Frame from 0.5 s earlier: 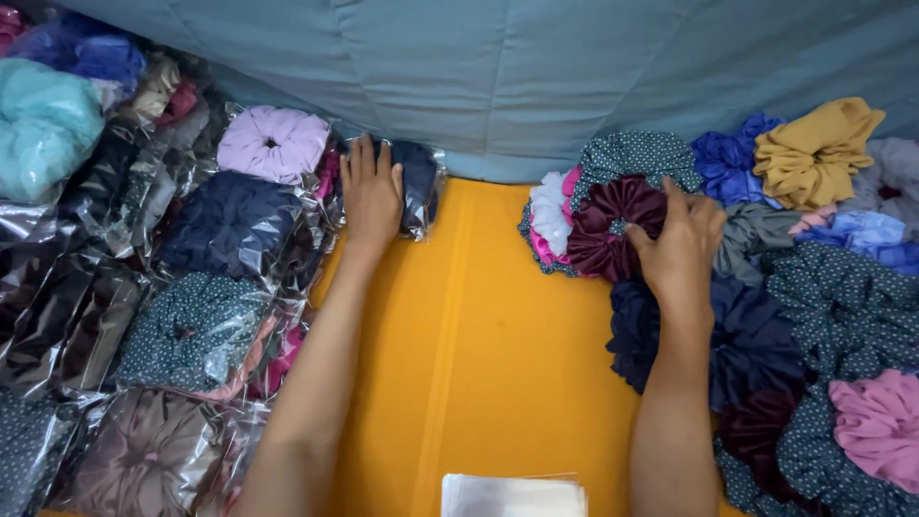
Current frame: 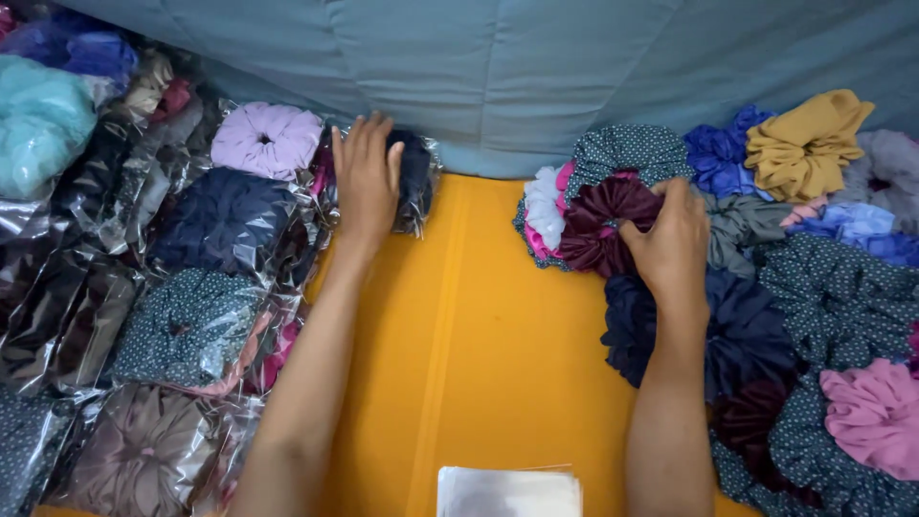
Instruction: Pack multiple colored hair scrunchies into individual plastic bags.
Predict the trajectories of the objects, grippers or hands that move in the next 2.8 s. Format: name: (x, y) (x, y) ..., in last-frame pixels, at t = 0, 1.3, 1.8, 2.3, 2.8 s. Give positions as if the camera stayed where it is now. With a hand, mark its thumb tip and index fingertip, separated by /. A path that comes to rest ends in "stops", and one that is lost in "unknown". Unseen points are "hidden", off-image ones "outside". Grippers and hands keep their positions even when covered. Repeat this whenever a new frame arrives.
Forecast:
maroon satin scrunchie: (610, 225) (519, 320) (520, 308) stops
left hand: (402, 144)/(391, 122) (489, 312)/(494, 324) (462, 351)/(498, 331) (480, 346)/(492, 340) (484, 344)/(497, 342)
right hand: (625, 224)/(656, 195) (494, 363)/(494, 309) (501, 362)/(499, 341) (514, 357)/(521, 344) (531, 346)/(524, 338)

